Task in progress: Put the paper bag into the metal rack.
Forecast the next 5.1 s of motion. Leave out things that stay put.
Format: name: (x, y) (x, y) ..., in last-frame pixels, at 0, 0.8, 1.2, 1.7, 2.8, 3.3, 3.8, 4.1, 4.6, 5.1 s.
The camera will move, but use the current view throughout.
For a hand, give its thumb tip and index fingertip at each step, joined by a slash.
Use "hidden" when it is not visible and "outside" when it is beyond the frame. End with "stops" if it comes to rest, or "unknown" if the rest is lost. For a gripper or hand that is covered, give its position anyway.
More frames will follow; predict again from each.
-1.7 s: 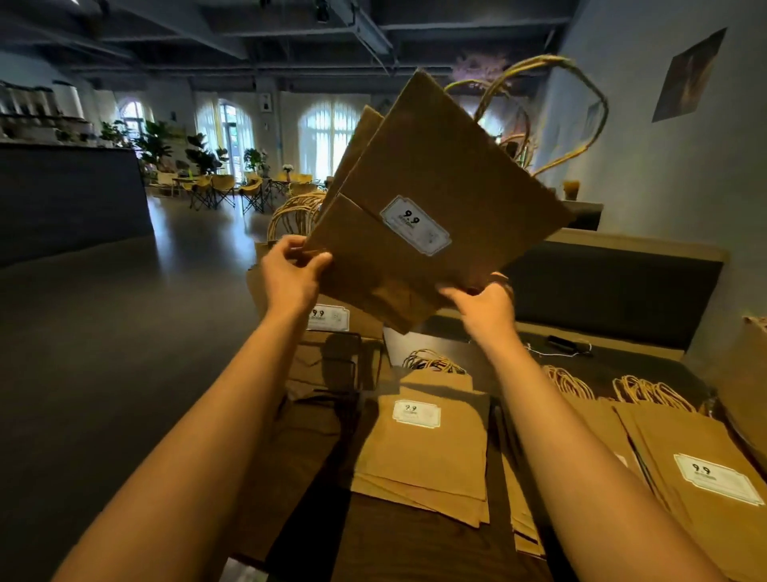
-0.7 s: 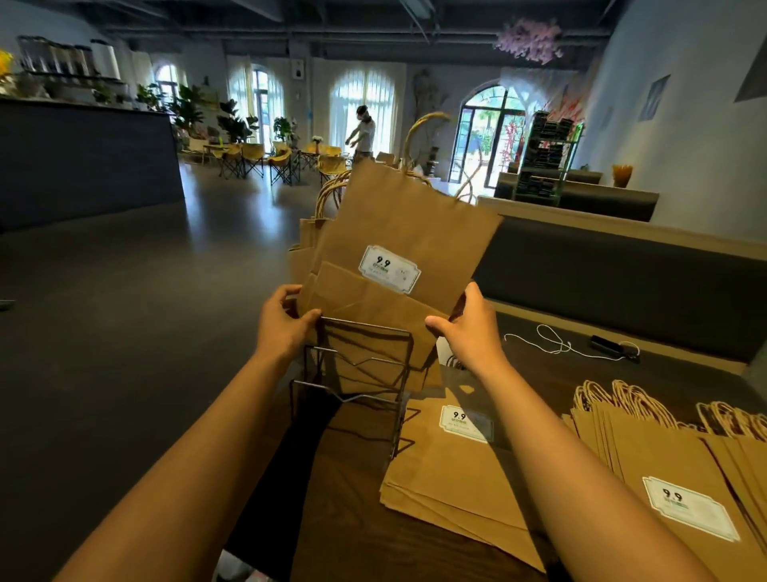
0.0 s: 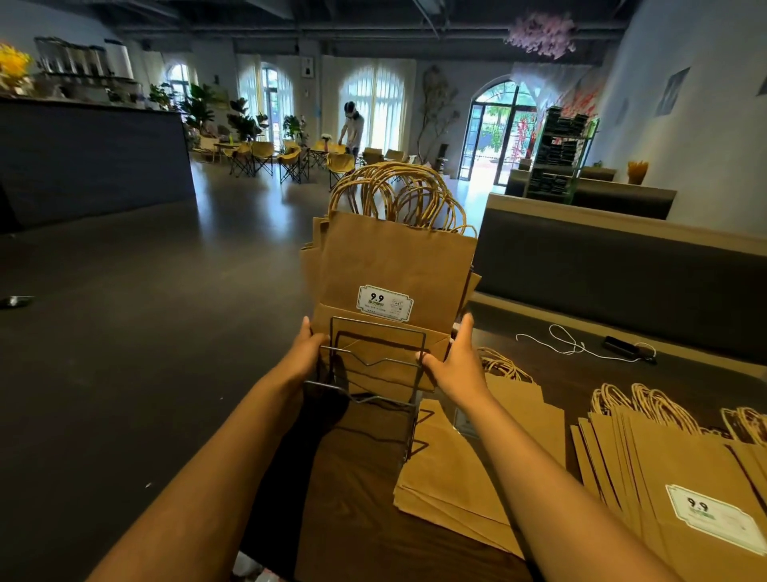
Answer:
bunch of wide brown paper bags: (470, 462) (470, 462) (470, 462) (509, 451) (676, 323) (491, 191) (429, 217) (407, 243) (405, 300) (392, 303)
left hand: (330, 335)/(317, 319) (332, 341)/(294, 319) (336, 301)/(311, 276) (508, 452)/(502, 429) (508, 362)/(495, 347) (375, 268)/(380, 266) (348, 289)/(353, 292) (333, 307)/(331, 309) (316, 348)/(317, 356) (313, 372)/(311, 378)
right hand: (418, 353)/(456, 310) (416, 355)/(435, 325) (476, 368)/(498, 337) (509, 469)/(557, 413) (706, 318)/(709, 302) (502, 253)/(523, 227) (456, 257)/(471, 248) (434, 280)/(456, 264) (430, 319)/(463, 290) (426, 349)/(456, 310)

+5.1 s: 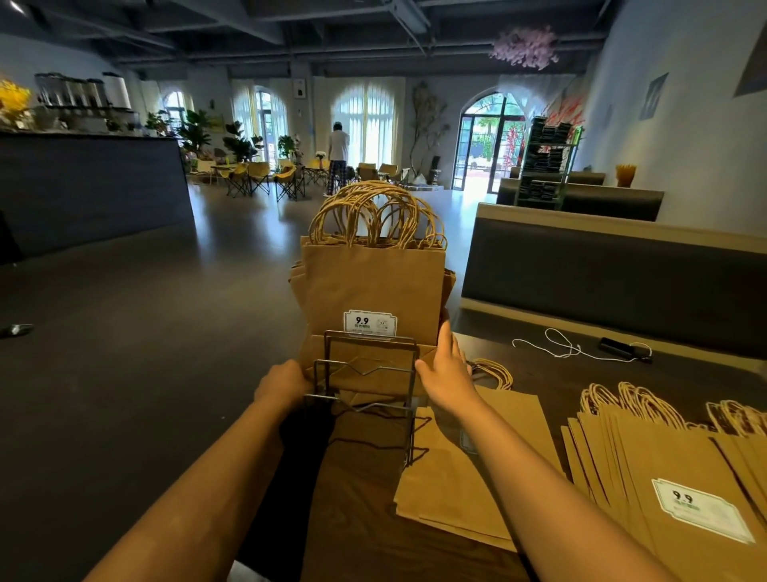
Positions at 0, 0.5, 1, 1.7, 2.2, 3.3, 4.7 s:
bunch of wide brown paper bags: (372, 314) (408, 353) stops
bunch of wide brown paper bags: (467, 466) (467, 466) (467, 466) (490, 457) (490, 448) (545, 209) (436, 212)
left hand: (308, 385)/(307, 391) (331, 331)/(337, 330) (486, 442)/(488, 433) (485, 530)/(480, 466) (485, 527)/(477, 464) (430, 287)/(421, 273) (308, 324)/(316, 332)
right hand: (417, 357)/(444, 318) (469, 390)/(495, 355) (497, 478)/(531, 436) (501, 477)/(541, 419) (517, 462)/(552, 417) (567, 302)/(578, 286) (431, 285)/(432, 288)

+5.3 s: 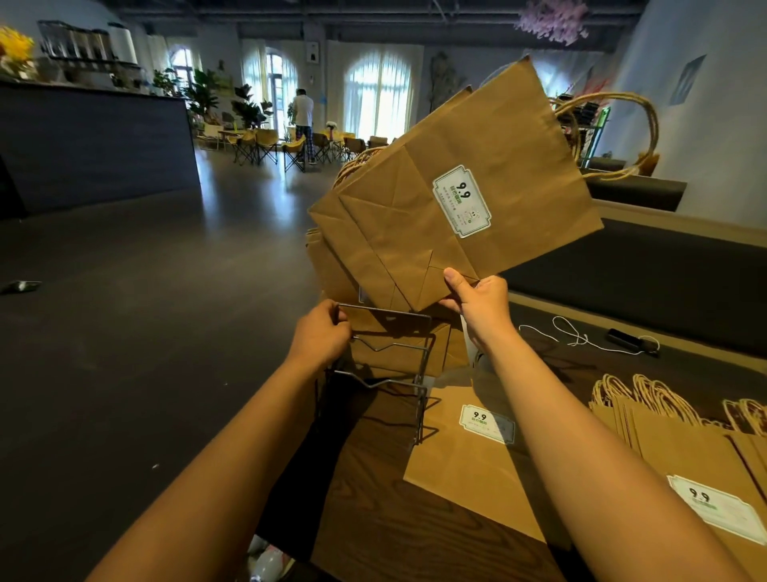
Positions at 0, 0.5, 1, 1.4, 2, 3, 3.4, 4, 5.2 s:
bunch of wide brown paper bags: (455, 198) (409, 249) (403, 262) (389, 279) (384, 290) (444, 261) stops
single wide brown paper bag: (482, 454) (482, 454) (482, 454) (482, 454) (482, 454) (482, 443) (494, 430) (616, 245) (372, 285)
left hand: (344, 319)/(347, 317) (346, 324)/(322, 305) (347, 322)/(315, 277) (351, 323)/(320, 278) (351, 321)/(326, 303) (526, 519)/(500, 456) (529, 508)/(495, 418) (503, 306)/(496, 296) (367, 329)/(338, 314)
right hand: (448, 272)/(450, 275) (436, 300)/(452, 308) (436, 314)/(451, 305) (434, 320)/(454, 308) (443, 323)/(450, 335) (506, 452)/(542, 410) (526, 430)/(552, 406) (625, 330)/(642, 295) (434, 308)/(433, 300)

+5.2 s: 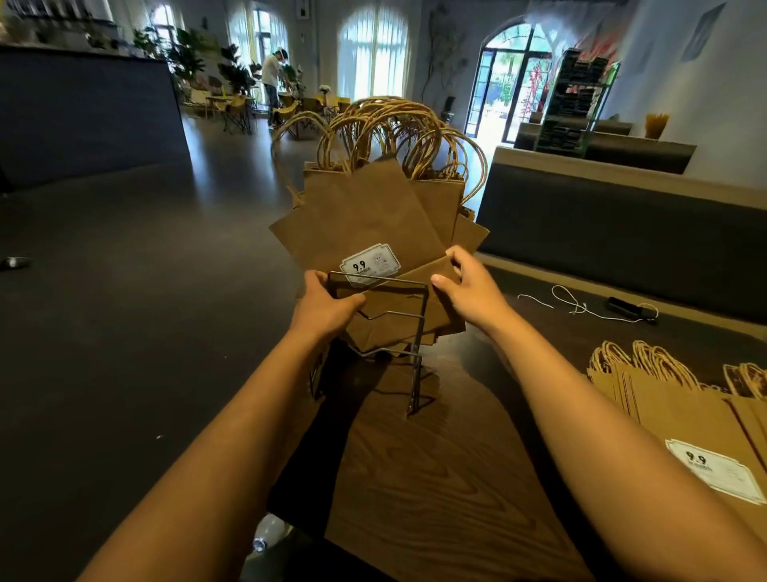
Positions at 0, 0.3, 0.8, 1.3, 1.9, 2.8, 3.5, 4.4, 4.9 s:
stack of narrow brown paper bags: (689, 456) (689, 456) (689, 456) (689, 456) (680, 478) (606, 442) (602, 448) stops
bunch of narrow brown paper bags: hidden hidden hidden hidden hidden hidden (624, 432) (759, 383) (506, 236)
left hand: (361, 298)/(331, 282) (363, 298)/(327, 281) (364, 298)/(326, 270) (513, 316)/(499, 289) (639, 442)/(602, 426) (573, 425)/(551, 387) (568, 422)/(561, 386) (633, 426)/(641, 381) (415, 270)/(420, 256)
right hand: (431, 274)/(430, 266) (435, 279)/(438, 253) (443, 310)/(451, 268) (617, 363)/(625, 340) (660, 459)/(662, 455) (592, 424)/(664, 421) (626, 433)/(686, 422) (718, 398)/(759, 385) (495, 271)/(508, 252)

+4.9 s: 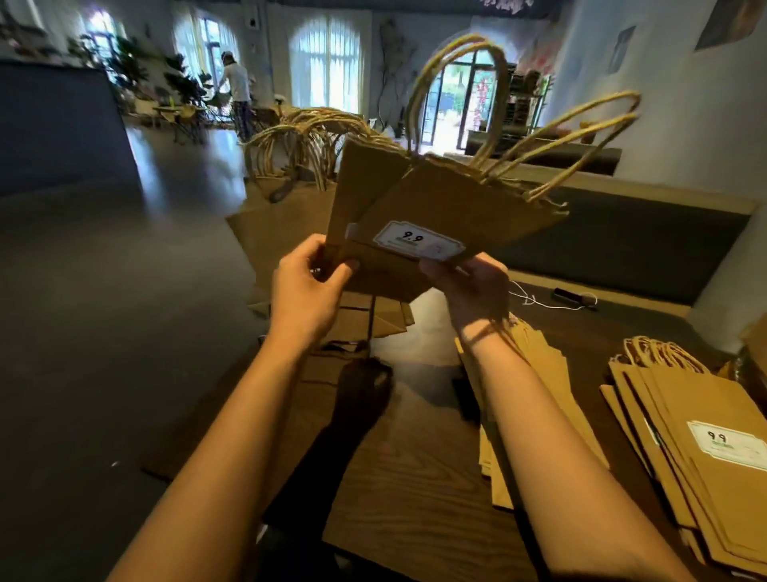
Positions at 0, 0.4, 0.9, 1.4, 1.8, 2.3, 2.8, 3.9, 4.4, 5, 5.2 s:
bunch of narrow brown paper bags: (425, 228) (333, 260) (320, 291) (320, 291) (320, 291) (320, 291) (320, 291) hidden hidden hidden hidden
bunch of narrow brown paper bags: hidden (529, 411) (529, 411) (529, 411) (529, 411) (552, 426) (573, 378) (331, 239) (328, 271) stops
left hand: (350, 264)/(353, 250) (284, 287)/(280, 288) (281, 286)/(281, 306) (292, 266)/(273, 246) (438, 319)/(438, 308) (522, 428)/(499, 412) (517, 394)/(516, 385) (278, 266)/(285, 268) (276, 288)/(274, 293) (288, 287)/(258, 261) (296, 292)/(266, 260)
right hand: (421, 261)/(431, 244) (359, 281)/(361, 275) (378, 325)/(362, 330) (409, 317)/(403, 310) (518, 356)/(520, 344) (533, 410)/(568, 408) (584, 370)/(583, 360) (360, 259)/(364, 257) (366, 289)/(354, 283) (366, 302)/(355, 310) (368, 304)/(356, 317)

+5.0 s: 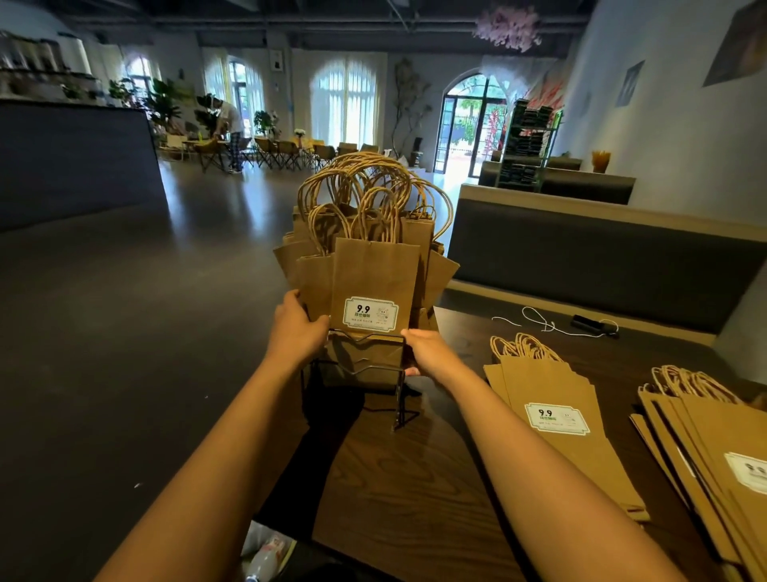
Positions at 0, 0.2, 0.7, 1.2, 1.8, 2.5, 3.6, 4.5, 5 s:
bunch of narrow brown paper bags: (366, 306) (368, 303) (360, 323) (372, 328) stops
bunch of narrow brown paper bags: (557, 420) (557, 420) (557, 420) (557, 420) (560, 428) (561, 429) (609, 414) (439, 248) (376, 230)
left hand: (331, 315)/(302, 290) (339, 319)/(310, 289) (341, 330)/(338, 316) (386, 319)/(387, 305) (555, 461)/(531, 429) (540, 444)/(519, 396) (521, 435)/(505, 416) (374, 286)/(378, 265) (314, 274)/(311, 254)
right hand: (401, 329)/(389, 337) (404, 331)/(392, 343) (411, 359)/(399, 364) (479, 366)/(466, 363) (554, 422)/(604, 432) (575, 430)/(602, 433) (629, 427)/(630, 413) (468, 273)/(471, 259) (402, 248)/(404, 242)

